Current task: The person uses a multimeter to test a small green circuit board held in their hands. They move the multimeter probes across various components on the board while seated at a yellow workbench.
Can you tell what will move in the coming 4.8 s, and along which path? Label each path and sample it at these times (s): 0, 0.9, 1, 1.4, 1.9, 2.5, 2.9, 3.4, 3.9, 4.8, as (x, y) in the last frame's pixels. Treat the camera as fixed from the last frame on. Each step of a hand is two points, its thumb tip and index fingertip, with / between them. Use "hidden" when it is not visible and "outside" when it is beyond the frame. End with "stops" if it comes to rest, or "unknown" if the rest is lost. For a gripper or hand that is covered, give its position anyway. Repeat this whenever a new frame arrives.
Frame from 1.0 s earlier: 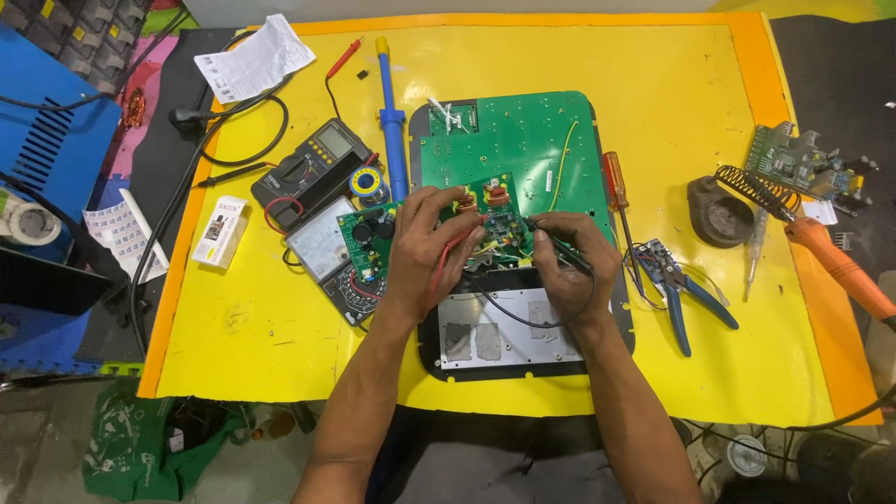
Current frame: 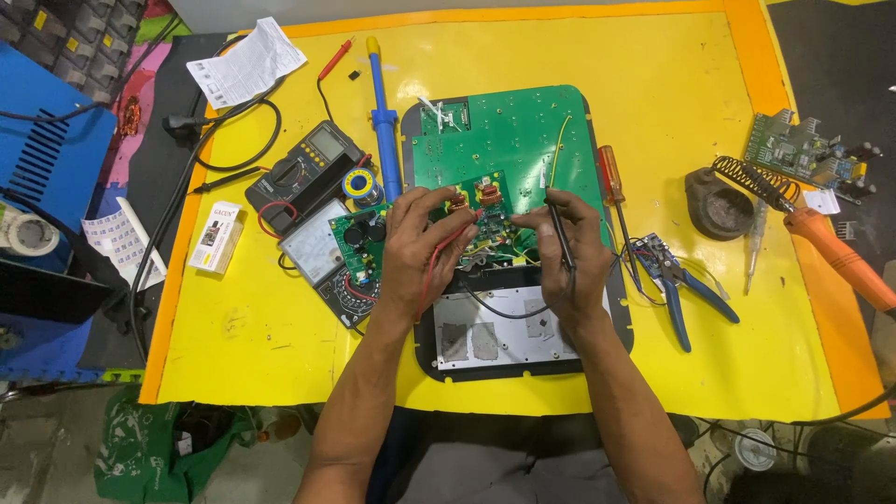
black multimeter probe: (560, 235) (564, 226) (563, 227) (560, 223) (552, 226) (557, 228) (548, 229) (539, 231) (543, 233) (562, 225)
right hand: (546, 224)/(546, 195) (527, 215)/(524, 206) (524, 215)/(521, 209) (524, 213)/(521, 207) (523, 218)/(520, 213) (520, 219)/(519, 212) (514, 220)/(511, 210) (505, 223)/(506, 213) (510, 222)/(510, 210) (531, 216)/(522, 212)

